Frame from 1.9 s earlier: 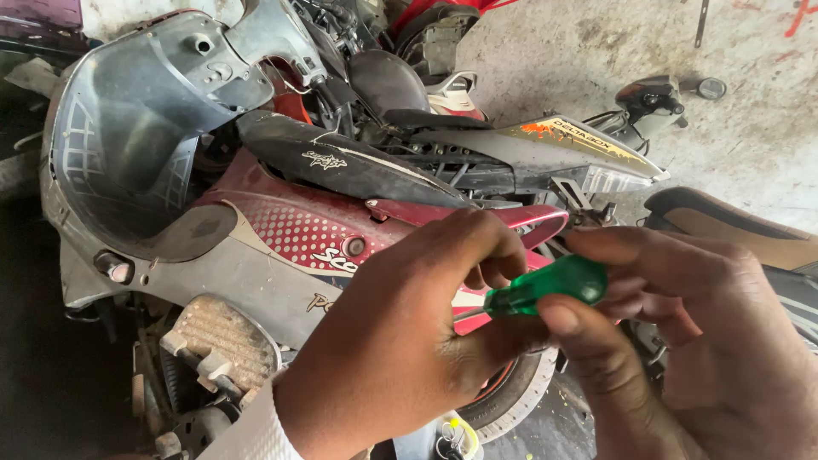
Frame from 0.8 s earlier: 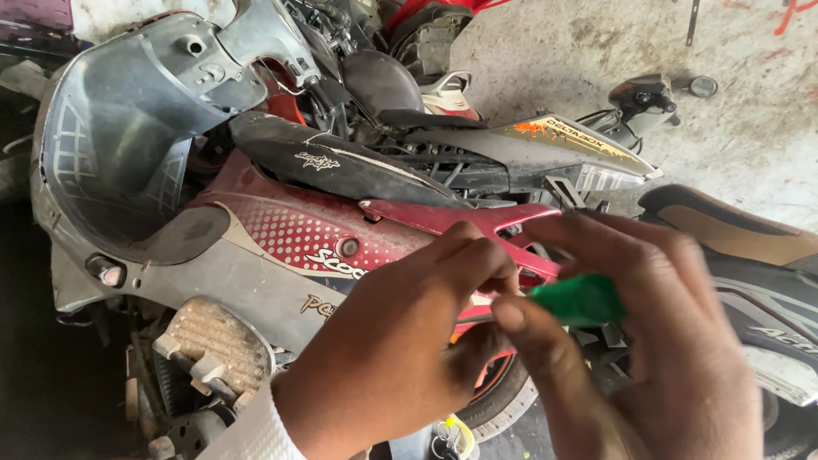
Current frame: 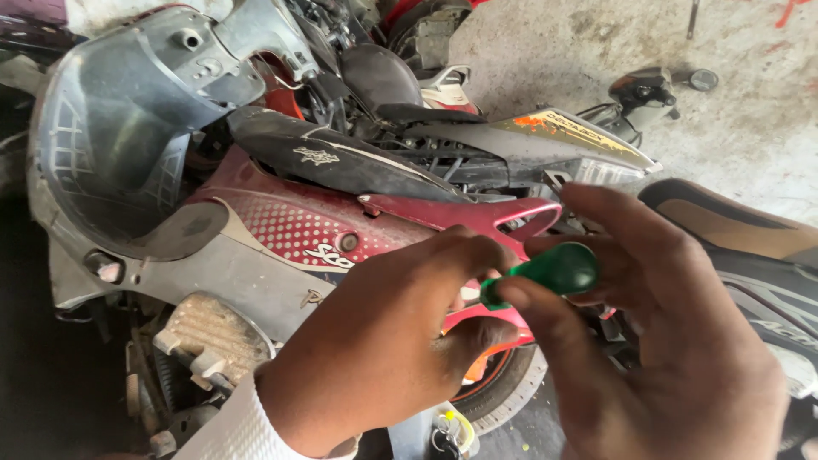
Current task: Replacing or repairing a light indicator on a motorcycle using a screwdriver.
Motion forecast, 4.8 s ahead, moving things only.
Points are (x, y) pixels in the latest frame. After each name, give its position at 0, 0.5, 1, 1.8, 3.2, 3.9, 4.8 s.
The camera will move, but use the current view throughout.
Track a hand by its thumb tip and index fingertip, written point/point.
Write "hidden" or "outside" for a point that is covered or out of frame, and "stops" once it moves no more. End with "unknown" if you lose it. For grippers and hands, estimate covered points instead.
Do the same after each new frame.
green-handled screwdriver: (537, 277) (532, 261) (557, 261) (541, 261) (532, 260) (550, 248) (555, 256)
left hand: (517, 334)/(514, 266) (487, 320)/(488, 283) (487, 308)/(500, 267) (468, 315)/(466, 273) (466, 312)/(479, 257) (464, 309)/(467, 276) (489, 314)/(498, 272)
right hand: (511, 289)/(581, 195) (519, 288)/(544, 208) (530, 283)/(540, 195) (488, 275)/(556, 228) (485, 278)/(552, 216) (522, 257)/(551, 199) (526, 265)/(557, 223)

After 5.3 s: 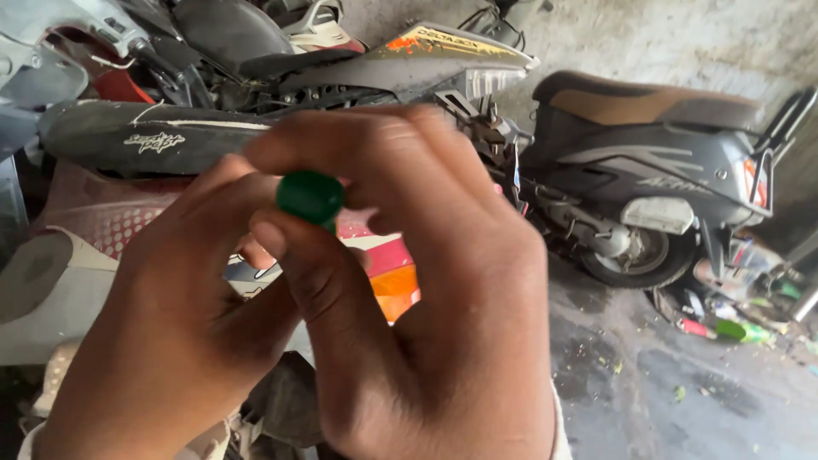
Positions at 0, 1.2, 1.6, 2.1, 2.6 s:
green-handled screwdriver: (311, 199) (251, 261) (256, 198) (190, 317) (266, 206)
left hand: (309, 274)/(319, 205) (313, 202)/(364, 199) (325, 267)/(329, 216) (341, 291)/(361, 205) (283, 292)/(292, 177)
right hand: (250, 223)/(282, 147) (196, 289)/(240, 206) (195, 229)/(258, 161) (148, 324)/(162, 273) (235, 234)/(249, 172)

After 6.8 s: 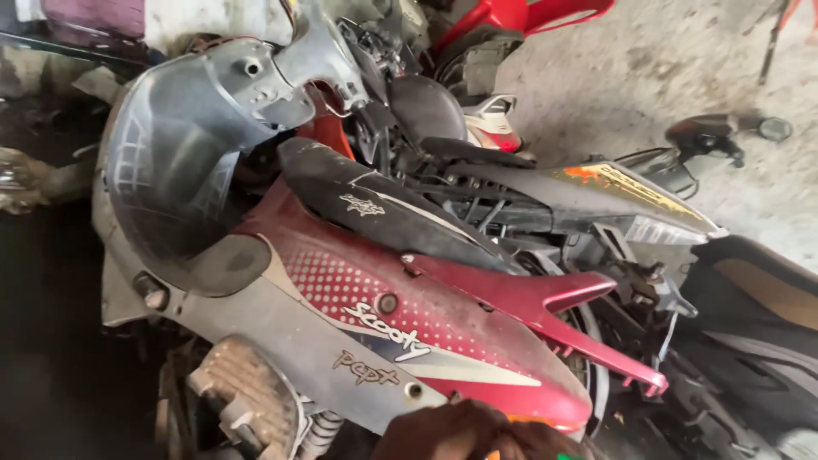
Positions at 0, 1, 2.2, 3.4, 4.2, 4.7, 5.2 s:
green-handled screwdriver: (564, 456) (577, 431) (558, 429) hidden (579, 416) (554, 388) (535, 381)
left hand: (495, 446)/(493, 423) (503, 412)/(515, 405) (478, 412)/(500, 404) (482, 405)/(496, 390) (489, 407)/(512, 395) (487, 395)/(493, 389) (474, 401)/(491, 382)
right hand: (512, 458)/(520, 444) (491, 403)/(498, 384) (488, 398)/(501, 383) unknown

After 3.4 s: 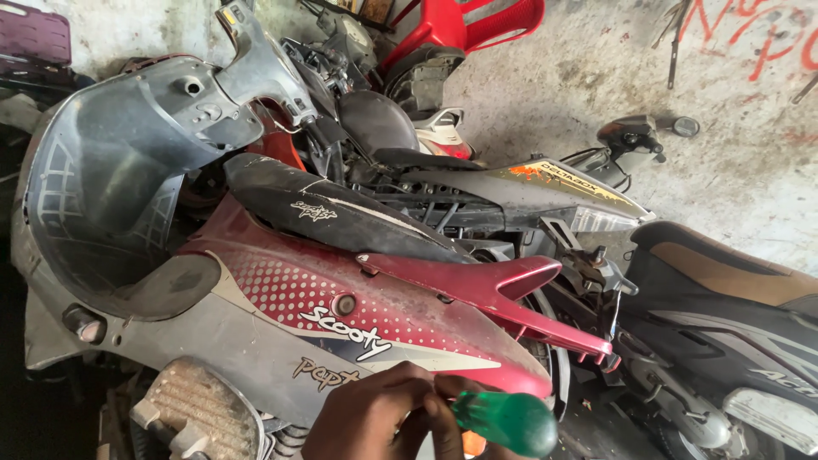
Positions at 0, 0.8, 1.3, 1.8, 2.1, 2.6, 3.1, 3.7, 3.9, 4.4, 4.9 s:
green-handled screwdriver: hidden (515, 406) (488, 382) (469, 378) (465, 354) (452, 367) (463, 363) (468, 362) (454, 365) (458, 378) (456, 388)
left hand: (434, 413)/(446, 395) (436, 411)/(455, 396) (434, 401)/(439, 393) (423, 409)/(436, 387) (418, 403)/(432, 385) (418, 402)/(426, 381) (417, 402)/(429, 387) (421, 405)/(437, 382) (412, 401)/(419, 389) (418, 404)/(437, 381) (421, 399)/(425, 378)

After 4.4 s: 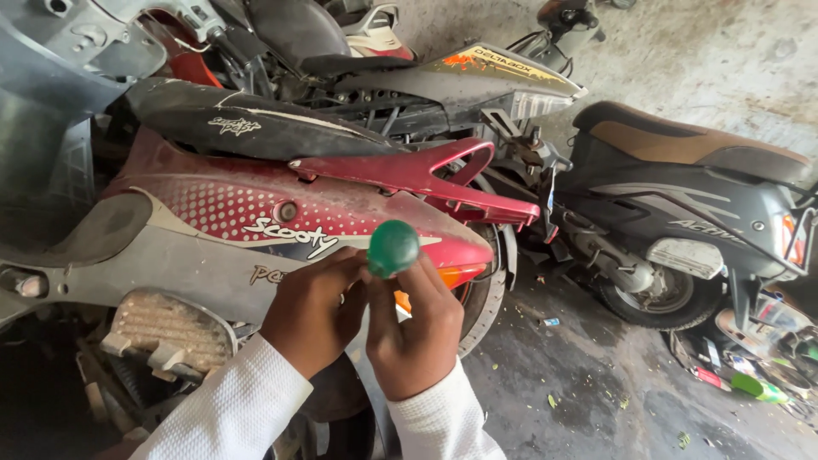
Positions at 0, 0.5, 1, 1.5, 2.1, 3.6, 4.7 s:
green-handled screwdriver: (391, 250) (389, 258) (359, 259) (367, 278) (351, 284) (412, 234) (377, 295)
left hand: (367, 285)/(381, 263) (370, 282)/(370, 264) (365, 289)/(369, 268) (360, 293)/(369, 271) (349, 297)/(360, 280) (378, 280)/(376, 270) (353, 300)/(370, 282)
right hand: (374, 274)/(375, 262) (371, 269)/(382, 260) (364, 272)/(382, 264) (371, 279)/(378, 269) (364, 290)/(371, 266) (367, 264)/(383, 260) (378, 294)/(385, 282)

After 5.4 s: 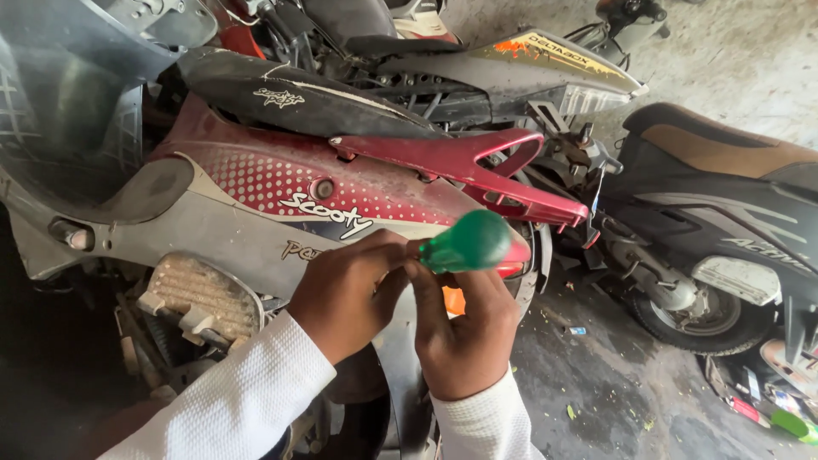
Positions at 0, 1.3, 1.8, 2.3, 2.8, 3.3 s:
green-handled screwdriver: (458, 247) (399, 272) (423, 209) (430, 205) (423, 206) (451, 207)
left hand: (408, 274)/(418, 257) (391, 285)/(396, 270) (408, 263)/(417, 247) (413, 266)/(419, 245) (413, 265)/(418, 242) (415, 265)/(409, 249)
right hand: (415, 265)/(423, 250) (408, 281)/(426, 266) (409, 257)/(432, 248) (415, 253)/(427, 250) stops

